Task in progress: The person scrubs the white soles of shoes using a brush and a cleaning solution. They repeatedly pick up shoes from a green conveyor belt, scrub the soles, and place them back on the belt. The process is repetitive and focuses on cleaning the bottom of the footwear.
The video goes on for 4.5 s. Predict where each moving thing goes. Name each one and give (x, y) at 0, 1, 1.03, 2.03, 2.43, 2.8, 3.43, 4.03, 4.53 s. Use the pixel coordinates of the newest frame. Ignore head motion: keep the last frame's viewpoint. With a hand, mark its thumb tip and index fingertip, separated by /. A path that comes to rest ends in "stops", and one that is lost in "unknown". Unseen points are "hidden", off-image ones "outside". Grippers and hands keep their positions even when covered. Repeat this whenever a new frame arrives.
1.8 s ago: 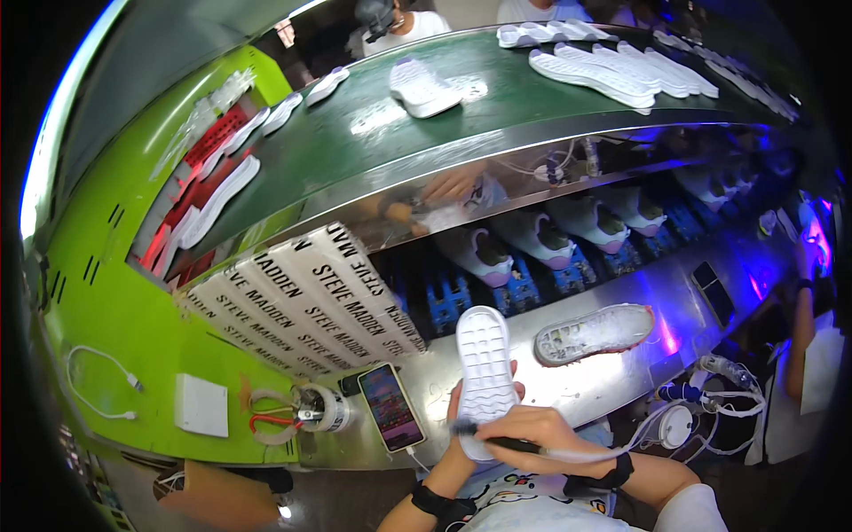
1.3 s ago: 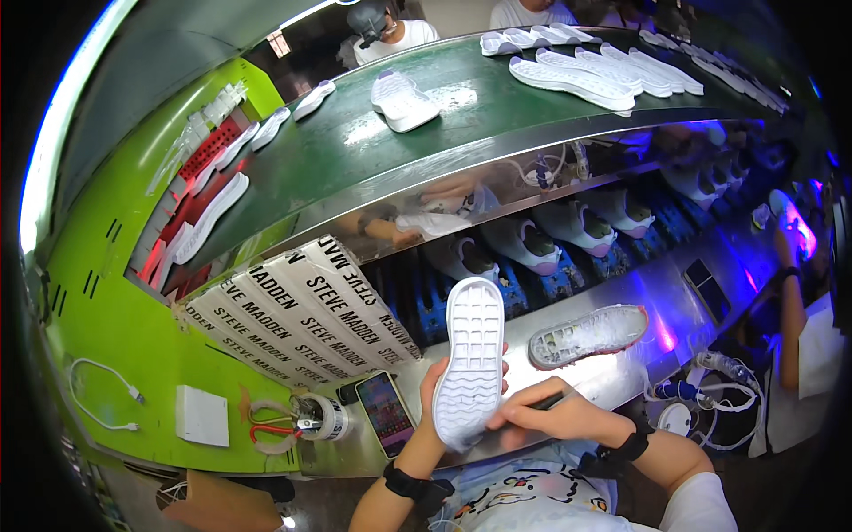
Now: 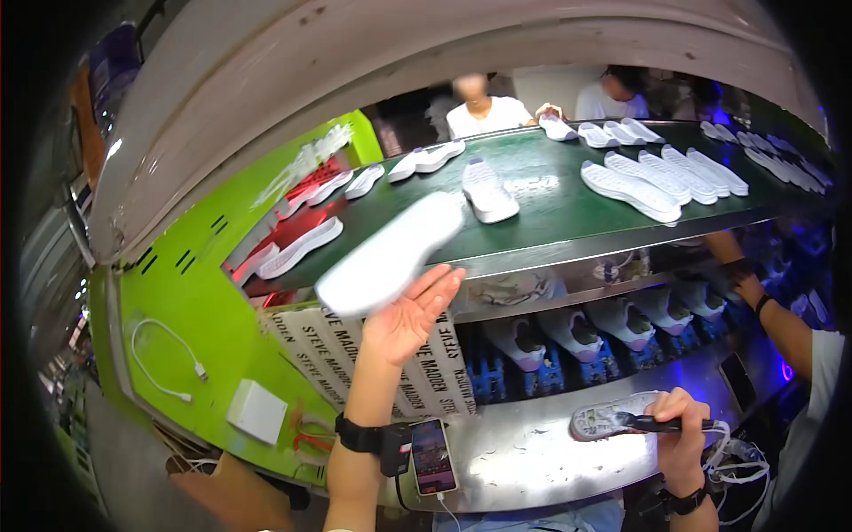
black brush with hose: (652, 424) (633, 431) stops
white shoe sole: (390, 255) (353, 264) stops
left hand: (412, 287)/(450, 281) (407, 475)/(413, 468) (408, 474)/(413, 468) (413, 475)/(418, 468) (414, 476)/(420, 468) (414, 476)/(419, 466) (434, 469)/(433, 454) (408, 468)/(406, 456) (403, 469)/(406, 458)
right hand: (693, 405)/(657, 427) (659, 427)/(643, 427) (655, 425)/(639, 425) stops

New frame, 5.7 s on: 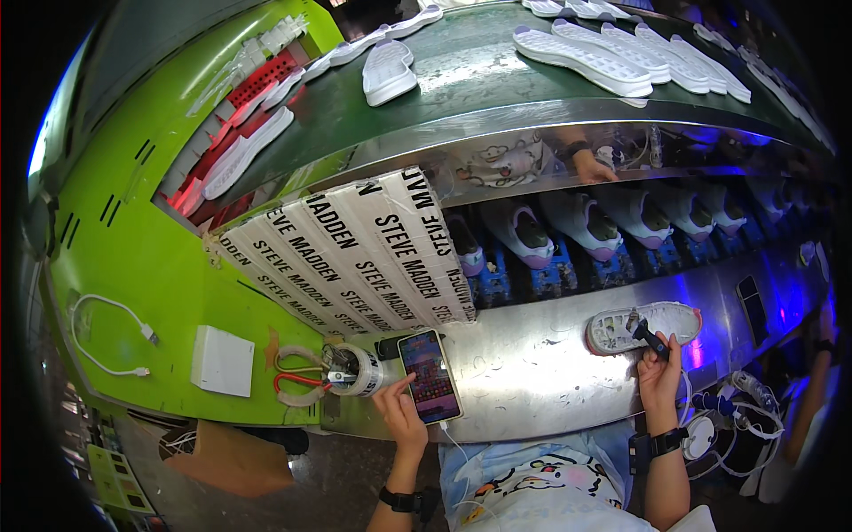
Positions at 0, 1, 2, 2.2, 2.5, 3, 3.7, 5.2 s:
black brush with hose: (655, 342) (659, 338) (611, 364) (595, 372) (557, 438) (619, 406) (596, 399) (729, 359)
white shoe sole: (389, 72) (375, 68) (562, 371) (545, 359) (537, 346) (561, 394) (545, 332) (336, 129)
left hand: (404, 394)/(405, 379) (385, 69)/(358, 103) (518, 360)/(563, 358) (508, 356)/(543, 346) (500, 341)/(541, 337) (543, 347)/(574, 358) (511, 330)/(562, 316) (406, 144)/(463, 131)
right hand: (676, 336)/(657, 333) (682, 333)/(663, 328) (595, 389)/(596, 370) (570, 412)/(566, 392) (552, 438)/(537, 422) (613, 433)/(599, 419) (566, 430)/(554, 412) (721, 373)/(724, 359)

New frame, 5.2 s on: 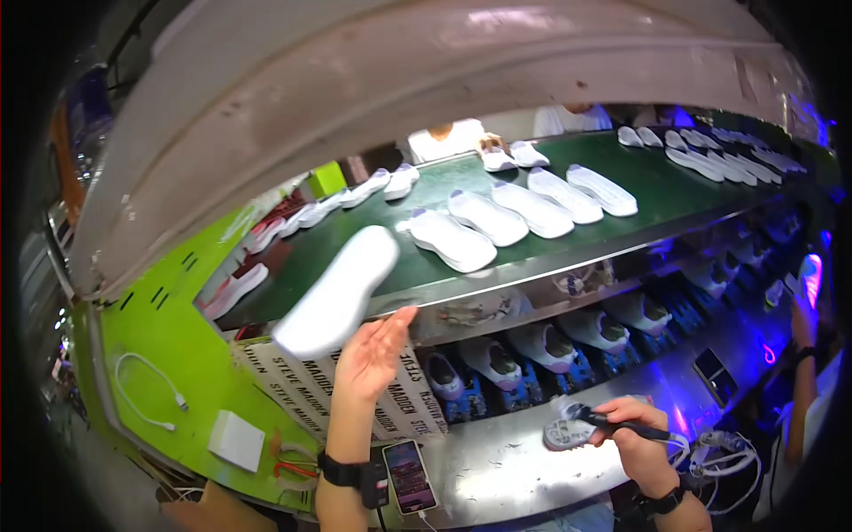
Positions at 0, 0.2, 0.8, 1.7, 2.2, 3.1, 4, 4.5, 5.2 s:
black brush with hose: (615, 424) (605, 430) (534, 436) (558, 448) (552, 419) (523, 492) (529, 465) (537, 493) (600, 466)
white shoe sole: (338, 293) (277, 296) stops
white shoe sole: (449, 239) (447, 239) (494, 450) (524, 462) (505, 428) (526, 457) (490, 449) (509, 440) (530, 458)
left hand: (381, 312)/(414, 304) (445, 240)/(430, 252) (461, 487)/(458, 479) (391, 494)/(390, 483) (480, 449)/(512, 431) (501, 454)/(526, 458) (467, 448)/(500, 432) (489, 436)/(529, 437) (533, 446)/(543, 453)
right hand: (611, 435)/(608, 425) (600, 443)/(601, 420) (541, 443)/(533, 428) (567, 453)/(561, 441) (548, 432)/(546, 413) (517, 511)/(502, 502) (516, 472)/(513, 460) (518, 497)/(510, 502) (589, 475)/(582, 477)

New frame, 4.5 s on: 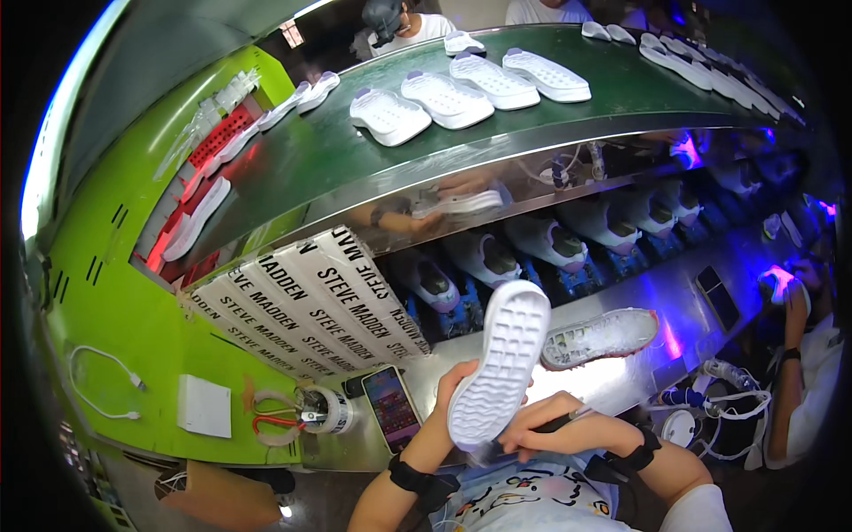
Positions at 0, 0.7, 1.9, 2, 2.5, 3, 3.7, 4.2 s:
black brush with hose: (539, 428) (610, 394) (560, 370) (521, 433) (515, 435) (543, 449) (520, 435) (570, 410)
white shoe sole: (501, 364) (529, 388) (230, 191) stops
white shoe sole: (390, 116) (390, 116) (507, 385) (504, 386) (503, 365) (508, 430) (492, 367) (531, 365)
left hand: (476, 357)/(522, 355) (529, 369)/(539, 375) (480, 384)/(517, 378) (478, 382)/(512, 375) (473, 360)/(510, 359) (523, 390)/(530, 415) (460, 365)/(503, 344) (496, 352)/(533, 364)
right hand: (517, 434)/(508, 439) (597, 405)/(588, 406) (545, 389)/(542, 371) (524, 419)/(518, 403) (514, 457)/(496, 446) (546, 455)/(528, 453) (509, 422)/(499, 412) (529, 431)/(519, 432)

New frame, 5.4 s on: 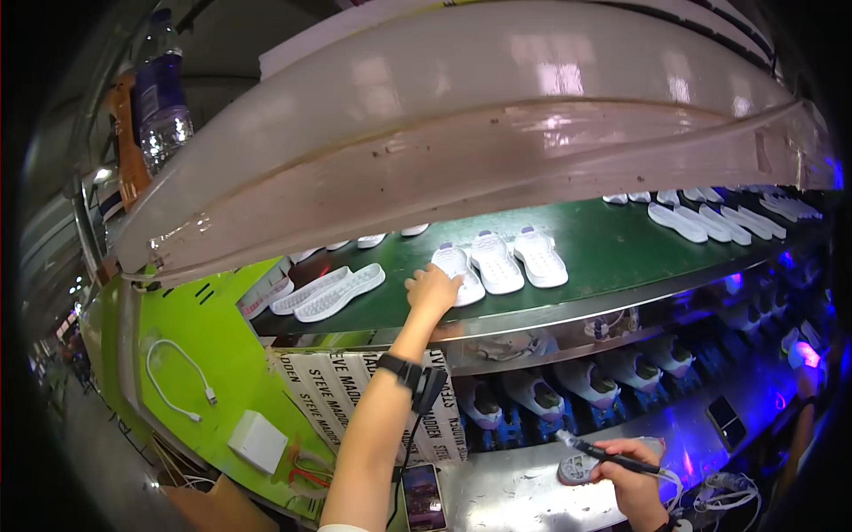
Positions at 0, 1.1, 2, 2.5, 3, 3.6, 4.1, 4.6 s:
black brush with hose: (610, 458) (531, 510) (527, 491) (512, 507) (525, 493) (612, 447) (610, 451) (515, 504)
white shoe sole: (457, 273) (521, 456) (508, 463) (500, 454) (537, 455) (432, 350) (354, 300) (354, 300)
white shoe sole: (497, 262) (497, 262) (497, 262) (497, 262) (497, 262) (497, 262) (440, 282) (509, 474)
left hand: (450, 277)/(426, 267) (502, 460)/(528, 458) (480, 464)/(512, 456) (476, 453)/(517, 449) (516, 453)/(540, 463) (435, 359)/(465, 354) (425, 288)/(418, 283) (473, 480)/(500, 473)
right hand: (604, 469)/(610, 452) (513, 511)/(507, 499) (521, 500)/(516, 490) (498, 509)/(489, 511) (517, 501)/(509, 500) (603, 454)/(598, 453) (609, 462)/(615, 442) (512, 506)/(505, 492)

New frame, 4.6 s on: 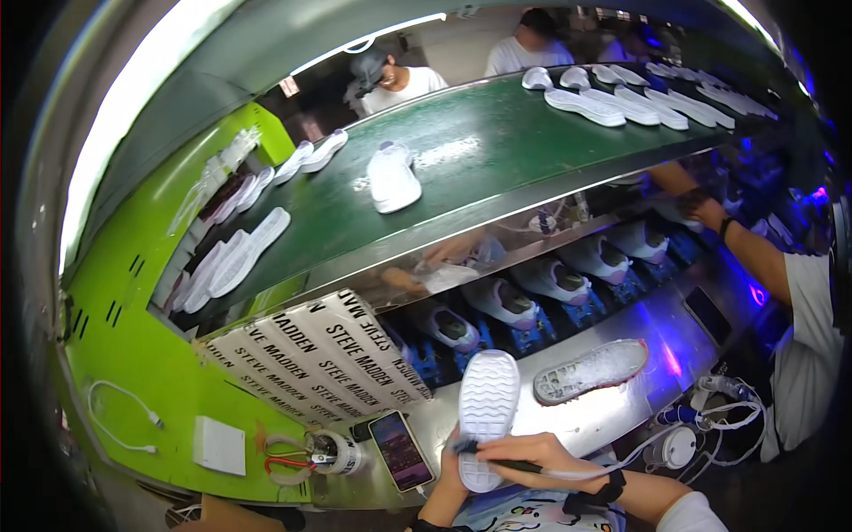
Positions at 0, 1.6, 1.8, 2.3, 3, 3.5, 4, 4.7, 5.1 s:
black brush with hose: (503, 459) (523, 430) (531, 444) (575, 443) (634, 363) (601, 419) (540, 425) (563, 455) (524, 454)
white shoe sole: (487, 418) (492, 385) (509, 382) (547, 410) (257, 242) stops
white shoe sole: (393, 177) (393, 177) (393, 177) (393, 177) (393, 177) (365, 346) (508, 387) (510, 440) (495, 402)
left hand: (452, 423)/(479, 409) (463, 389)/(511, 372) (478, 386)/(525, 380) (533, 400)/(545, 395) (345, 227)/(363, 227) (357, 362)/(374, 338) (474, 400)/(505, 391) (513, 407)/(526, 418) (468, 401)/(505, 382)
right hand: (500, 462)/(488, 446) (510, 450)/(497, 453) (528, 451)/(517, 457) (556, 453)/(548, 457) (622, 373)/(623, 354) (593, 433)/(577, 419) (537, 431)/(528, 415) (556, 455)/(541, 452) (509, 444)/(503, 427)

